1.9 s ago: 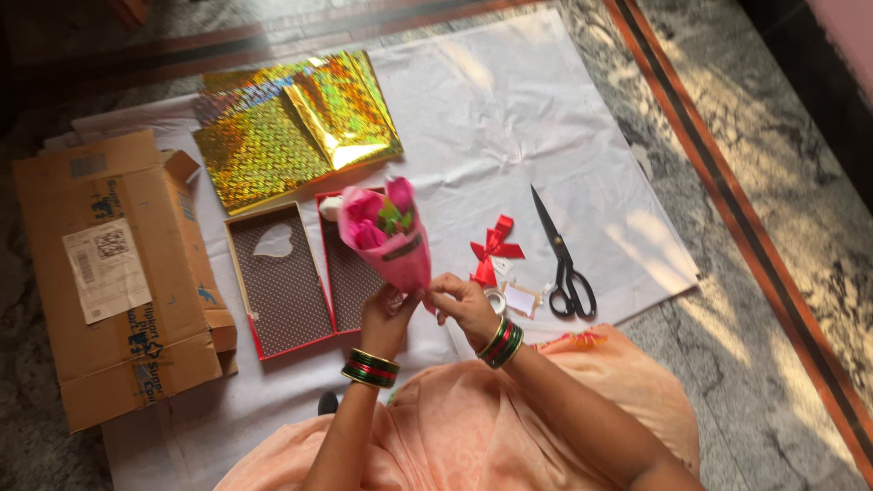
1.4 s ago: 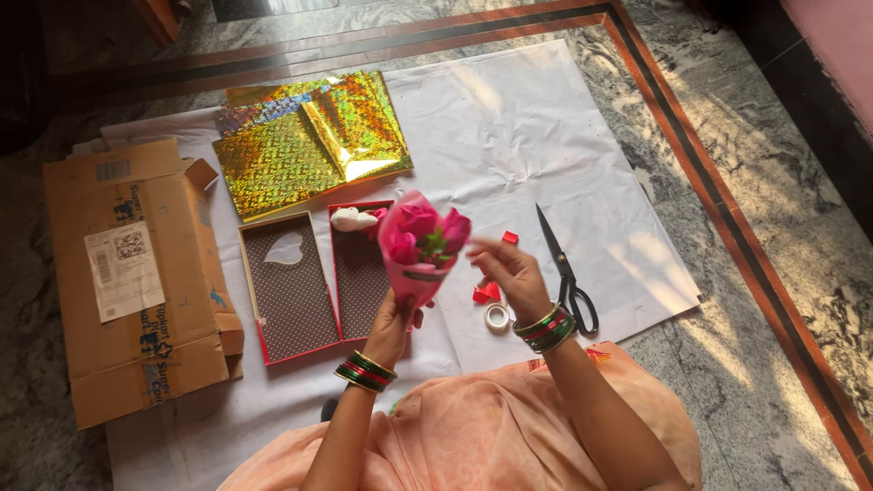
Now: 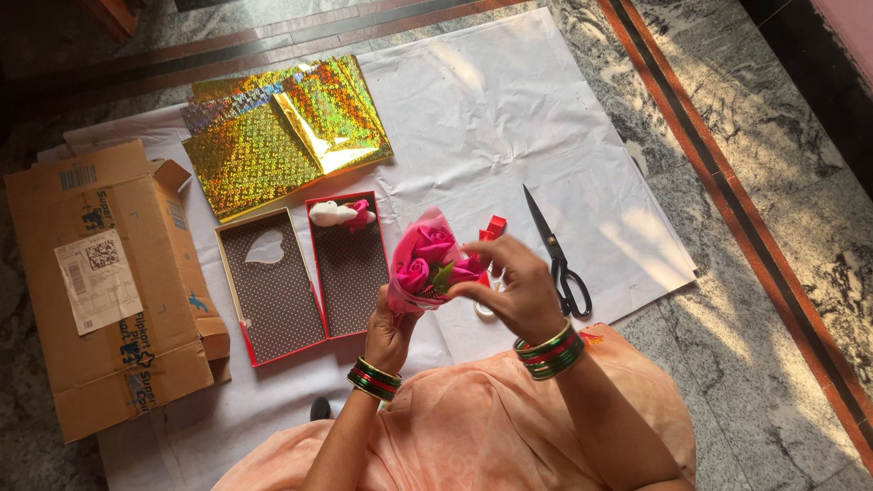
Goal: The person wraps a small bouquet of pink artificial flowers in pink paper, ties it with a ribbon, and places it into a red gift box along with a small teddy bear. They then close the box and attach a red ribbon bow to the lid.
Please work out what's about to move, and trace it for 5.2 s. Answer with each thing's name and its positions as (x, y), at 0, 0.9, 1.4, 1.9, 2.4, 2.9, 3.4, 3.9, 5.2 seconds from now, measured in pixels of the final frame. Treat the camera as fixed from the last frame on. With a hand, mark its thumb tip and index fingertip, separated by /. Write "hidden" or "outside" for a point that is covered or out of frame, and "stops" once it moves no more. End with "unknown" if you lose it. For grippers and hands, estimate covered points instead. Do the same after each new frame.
pink flower bouquet: (424, 269) (439, 257) (449, 234) (438, 240) (433, 248) (364, 280) (328, 292) (358, 256) (353, 251)
left hand: (417, 307)/(411, 283) (430, 311)/(418, 275) (410, 299)/(398, 263) (410, 295)/(394, 259) (360, 295)/(360, 268) (308, 337)/(306, 299) (299, 339)/(297, 295) (304, 302)/(309, 275) (328, 276)/(330, 264)
right hand: (453, 294)/(466, 253) (427, 305)/(424, 271) (444, 270)/(437, 246) (436, 284)/(431, 251) (428, 296)/(421, 271) (364, 337)/(356, 310) (339, 350)/(327, 322) (372, 297)/(365, 278) (370, 282)/(393, 231)

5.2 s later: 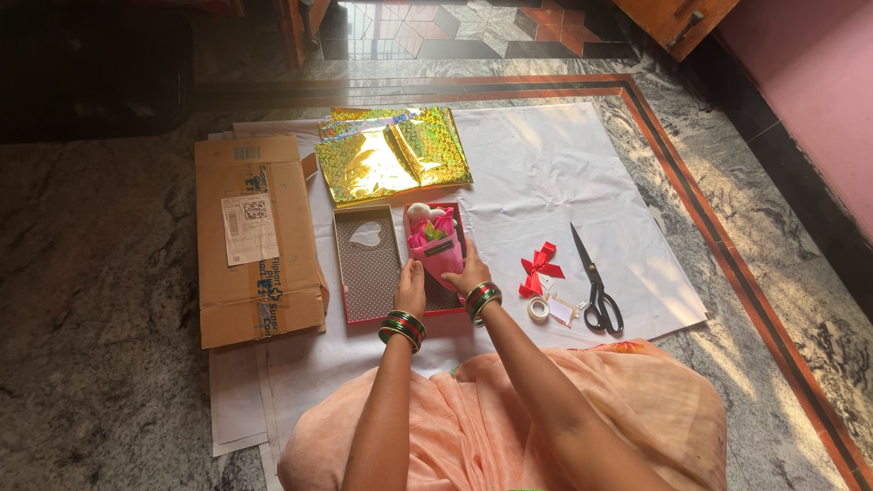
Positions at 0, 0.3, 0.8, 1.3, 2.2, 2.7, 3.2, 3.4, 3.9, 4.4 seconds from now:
pink flower bouquet: (436, 247) (435, 249) (435, 257) (435, 257) (443, 243) (438, 234) (439, 227) stops
small white teddy bear: (427, 213) (427, 213) (425, 213) (425, 202) (429, 280) (430, 275) (427, 275) (423, 268) (452, 250) (452, 255)
left hand: (417, 262)/(411, 259) (430, 272)/(424, 269) (427, 272)/(422, 267) (425, 267)/(419, 260) (447, 293)/(426, 267) (447, 286)/(414, 257) (444, 292)/(427, 268) (440, 284)/(432, 268) (441, 270)/(455, 259) (443, 269)/(442, 250)
right hand: (444, 277)/(468, 238) (440, 276)/(452, 242) (432, 215)/(431, 195) (423, 211)/(426, 188) (457, 268)/(466, 240) (455, 272)/(461, 243) (450, 262)/(455, 228) (449, 257)/(453, 234) (468, 272)/(463, 246) (463, 275)/(469, 245)

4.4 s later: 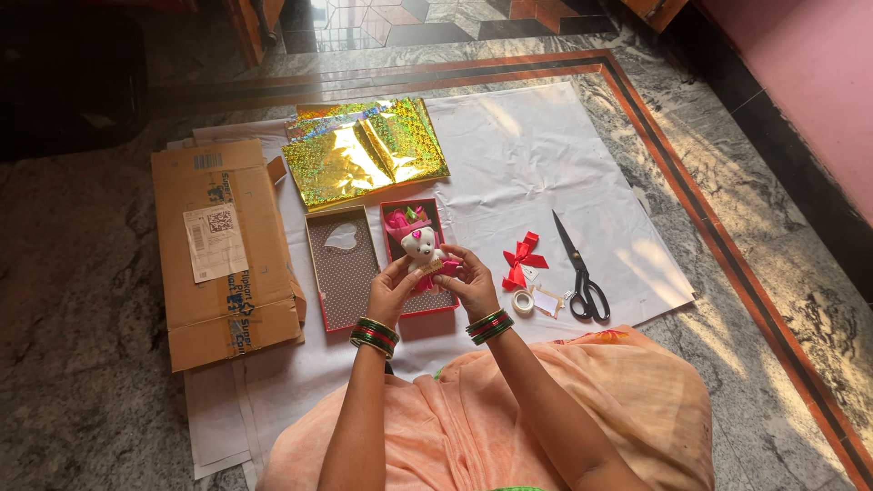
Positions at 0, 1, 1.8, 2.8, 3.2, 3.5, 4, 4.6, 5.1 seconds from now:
pink flower bouquet: (408, 224) (408, 224) (405, 227) (410, 217) (424, 214) stops
small white teddy bear: (426, 256) (410, 282) (408, 274) (405, 274) (413, 268) stops
red and cream box lid with heart window: (344, 266) (344, 266) (344, 266) (344, 266) (344, 266) (338, 255) (358, 256) (409, 256) (410, 245)
left hand: (417, 272)/(415, 251) (403, 297)/(396, 272) (403, 300)/(394, 272) (401, 305)/(392, 275) (361, 271)/(346, 250) (327, 263)/(312, 246) (293, 261)/(271, 247) (397, 273)/(388, 259) (378, 252)/(388, 250)
right hand: (437, 278)/(442, 246) (424, 289)/(429, 275) (419, 256)/(422, 226) (406, 268)/(402, 242) (376, 307)/(369, 290) (363, 313)/(364, 310) (401, 308)/(403, 305) (463, 302)/(469, 279) (466, 275)/(466, 265)

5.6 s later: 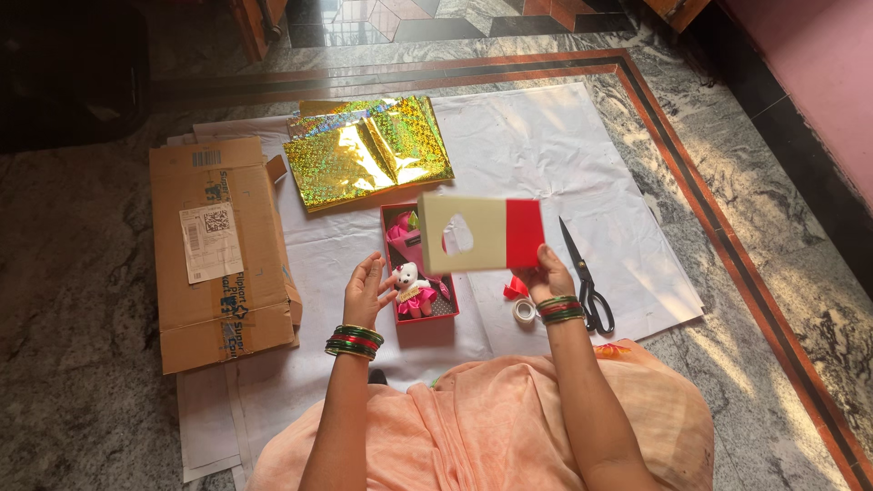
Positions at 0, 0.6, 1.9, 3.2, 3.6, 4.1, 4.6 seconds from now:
small white teddy bear: (413, 289) (413, 289) (416, 282) (410, 285) (413, 287) (417, 292) (431, 296)
red and cream box lid with heart window: (482, 233) (468, 284) (335, 243) (325, 240) (326, 238) (328, 238) (333, 239)
left hand: (375, 263)/(378, 254) (442, 312)/(438, 287) (332, 278)/(318, 266) stops
right hand: (543, 245)/(532, 239) (516, 235)/(510, 225) (420, 307)/(424, 288) (427, 305)/(419, 288) (435, 296)/(438, 267) (424, 312)/(431, 287) (428, 308)/(433, 276)

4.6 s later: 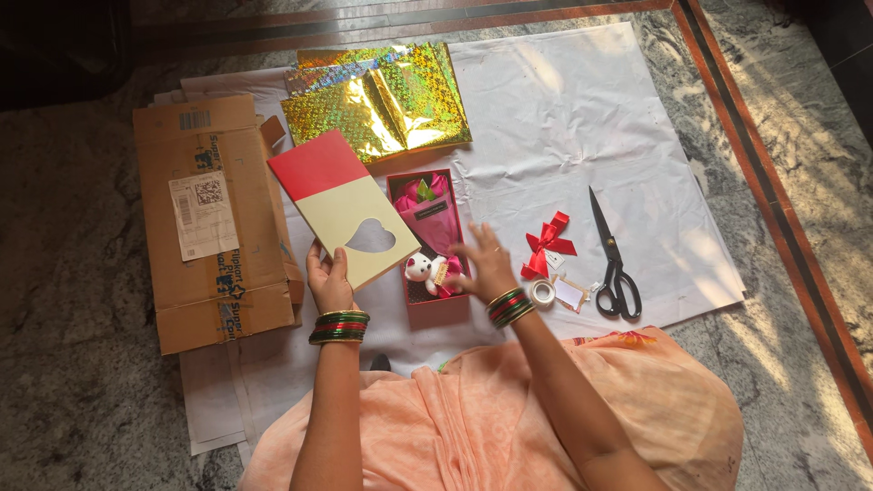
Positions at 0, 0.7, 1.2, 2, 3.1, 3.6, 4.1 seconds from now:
red and cream box lid with heart window: (344, 210) (435, 238) stops
left hand: (338, 250)/(322, 235) (416, 284)/(399, 263) (417, 279)/(400, 256) stops
right hand: (445, 286)/(451, 251) (480, 283)/(482, 251) (472, 282)/(473, 255) (473, 274)/(474, 241) stops

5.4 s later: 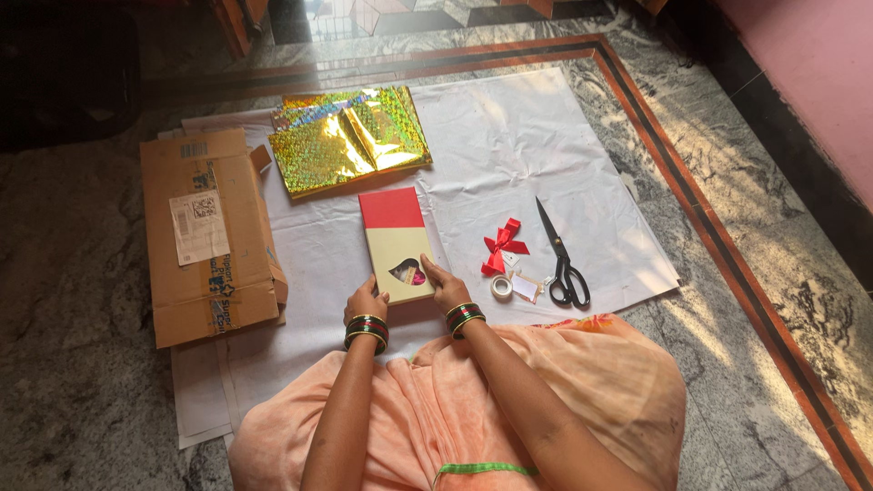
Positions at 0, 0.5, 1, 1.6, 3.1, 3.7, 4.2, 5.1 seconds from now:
red and cream box lid with heart window: (397, 245) (402, 242) (397, 232) (400, 229) (383, 218) stops
red ribbon bow with tag: (502, 245) (502, 245) (498, 243) (500, 246) (390, 262) (418, 282) (418, 275) (387, 238)
left hand: (385, 293)/(374, 273) (389, 292)/(376, 269) (413, 273)/(405, 248) (424, 279)/(415, 244) (390, 252)/(383, 243) (420, 279)/(410, 252) (417, 270)/(406, 240) (370, 215)/(363, 212)
right hand: (439, 283)/(422, 253) (443, 279)/(427, 251) (497, 249)/(502, 236) (489, 245)/(494, 232) (426, 271)/(422, 249) (428, 265)/(434, 257) (429, 260)/(432, 246) (414, 229)/(410, 228)

